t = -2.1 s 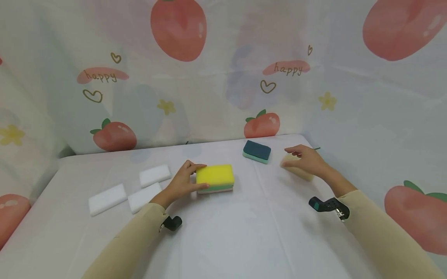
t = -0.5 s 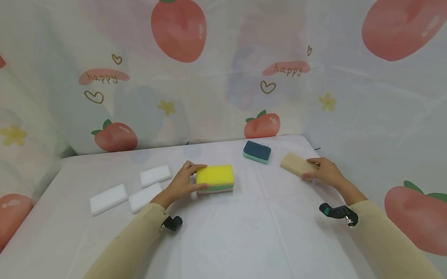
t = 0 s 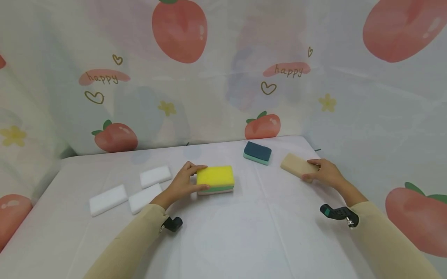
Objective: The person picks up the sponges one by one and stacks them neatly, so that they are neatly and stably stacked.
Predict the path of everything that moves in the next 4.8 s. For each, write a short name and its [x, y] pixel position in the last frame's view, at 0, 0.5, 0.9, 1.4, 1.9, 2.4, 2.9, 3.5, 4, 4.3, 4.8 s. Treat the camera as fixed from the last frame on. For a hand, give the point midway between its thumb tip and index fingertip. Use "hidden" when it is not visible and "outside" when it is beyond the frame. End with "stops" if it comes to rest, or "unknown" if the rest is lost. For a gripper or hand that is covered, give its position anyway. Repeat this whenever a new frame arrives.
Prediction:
beige sponge: [298, 167] [298, 167] [298, 166] [299, 166] [299, 164] [299, 160] [294, 158] [285, 155] [276, 155] [270, 154] [262, 154]
right hand: [312, 169] [312, 168] [313, 168] [313, 167] [314, 164] [313, 161] [308, 158] [299, 157] [290, 157] [284, 157] [277, 156]

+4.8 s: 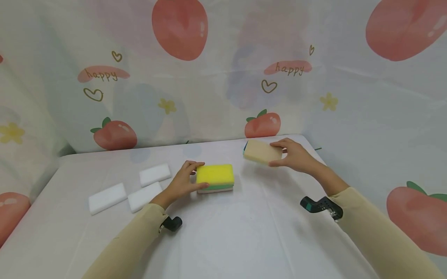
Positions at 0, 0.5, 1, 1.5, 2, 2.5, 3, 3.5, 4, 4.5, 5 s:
beige sponge: [263, 153] [253, 153] [247, 154] [240, 156] [234, 157] [227, 160] [223, 163] [219, 165] [216, 167] stops
right hand: [277, 155] [268, 155] [261, 155] [254, 156] [248, 158] [242, 160] [237, 163] [233, 165] [231, 167] stops

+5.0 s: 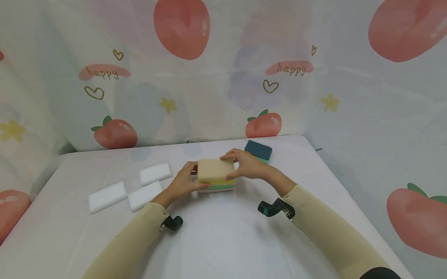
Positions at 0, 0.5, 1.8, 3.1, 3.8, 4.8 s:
right hand: [230, 169] [230, 169] [238, 167] [271, 151] stops

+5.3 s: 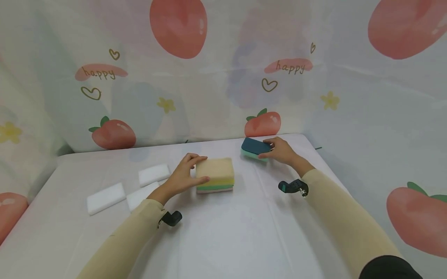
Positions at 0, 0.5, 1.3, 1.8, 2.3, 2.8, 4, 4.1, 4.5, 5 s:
blue and green scouring sponge: [256, 149] [253, 149] [245, 147] [240, 147] [236, 148] [230, 150] [220, 157] [219, 158] [217, 160] [215, 161]
right hand: [268, 149] [265, 150] [258, 149] [253, 148] [250, 149] [245, 151] [235, 157] [234, 157] [232, 159] [230, 160]

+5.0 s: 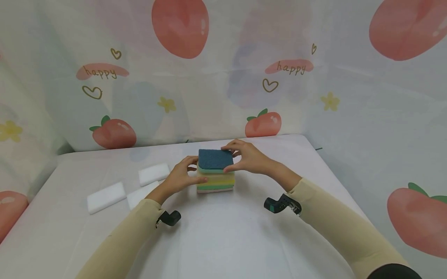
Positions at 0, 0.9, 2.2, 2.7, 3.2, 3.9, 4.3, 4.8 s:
white sponge: [140, 195] [140, 195] [140, 195] [140, 195] [140, 195] [140, 195] [140, 195] [149, 194]
left hand: [215, 168] [214, 168] [214, 168] [210, 168] [186, 172] [151, 191] [149, 196] [150, 199]

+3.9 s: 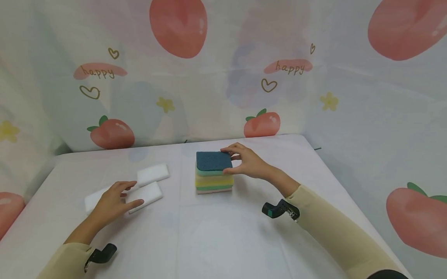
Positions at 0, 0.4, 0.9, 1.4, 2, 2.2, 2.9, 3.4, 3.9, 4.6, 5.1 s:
white sponge: [146, 195] [146, 195] [145, 195] [147, 196] [146, 196] [146, 196] [144, 195] [144, 191] [145, 184] [155, 172] [163, 162]
left hand: [149, 191] [147, 197] [148, 200] [148, 200] [148, 200] [148, 200] [146, 197] [146, 192] [147, 186] [157, 174] [165, 164]

